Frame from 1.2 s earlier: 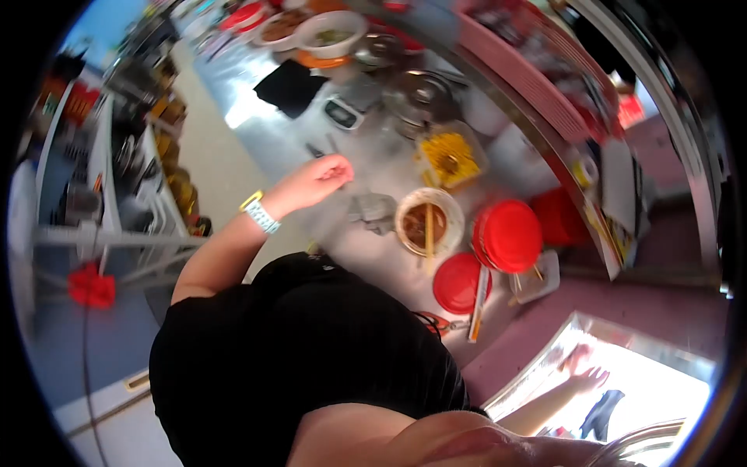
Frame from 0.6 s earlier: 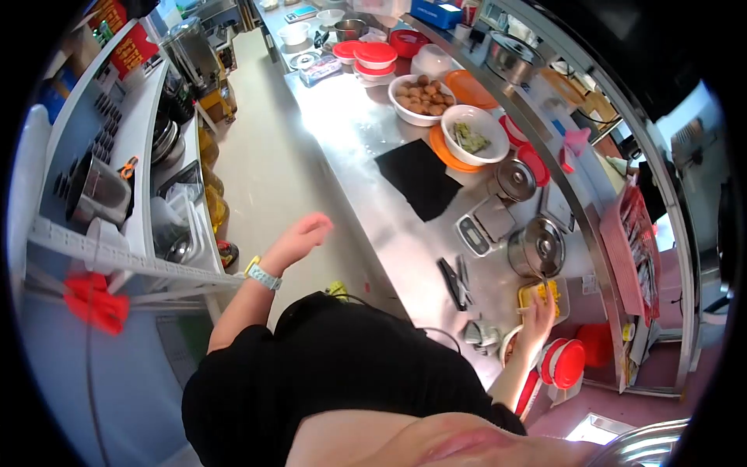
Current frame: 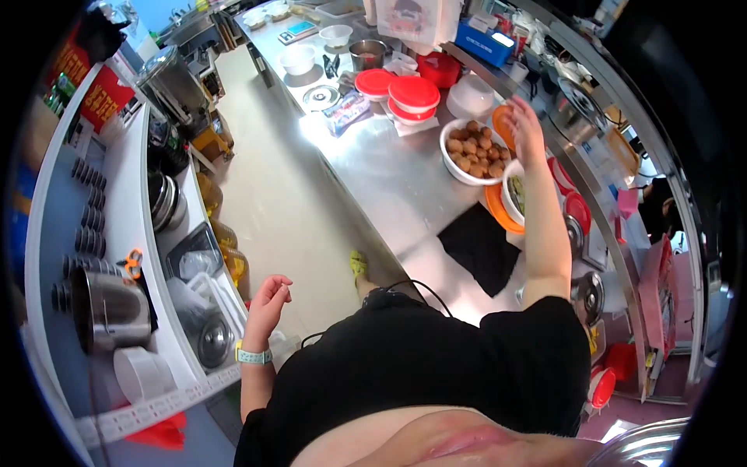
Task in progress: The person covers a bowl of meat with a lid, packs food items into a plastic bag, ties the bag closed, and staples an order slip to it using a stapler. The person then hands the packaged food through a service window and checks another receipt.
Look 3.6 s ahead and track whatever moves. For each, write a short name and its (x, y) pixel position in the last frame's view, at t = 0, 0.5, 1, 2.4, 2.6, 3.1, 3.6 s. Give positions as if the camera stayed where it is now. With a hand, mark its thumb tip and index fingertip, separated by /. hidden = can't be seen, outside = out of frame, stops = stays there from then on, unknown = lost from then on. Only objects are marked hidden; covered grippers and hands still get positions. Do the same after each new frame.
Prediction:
long white printed paper receipt: hidden hidden (483, 22) (250, 18) (242, 23) (251, 17) (270, 4)
left hand: (286, 288)/(289, 284) (228, 176)/(231, 174) (217, 105)/(220, 103) (234, 24)/(236, 21) (226, 29)/(228, 26) (248, 19)/(247, 21) (262, 10)/(267, 7)
right hand: (517, 110)/(513, 99) (472, 4)/(491, 0) (480, 20)/(499, 21) (268, 13)/(270, 11) (256, 20)/(253, 18) (252, 16)/(249, 15) (276, 0)/outside

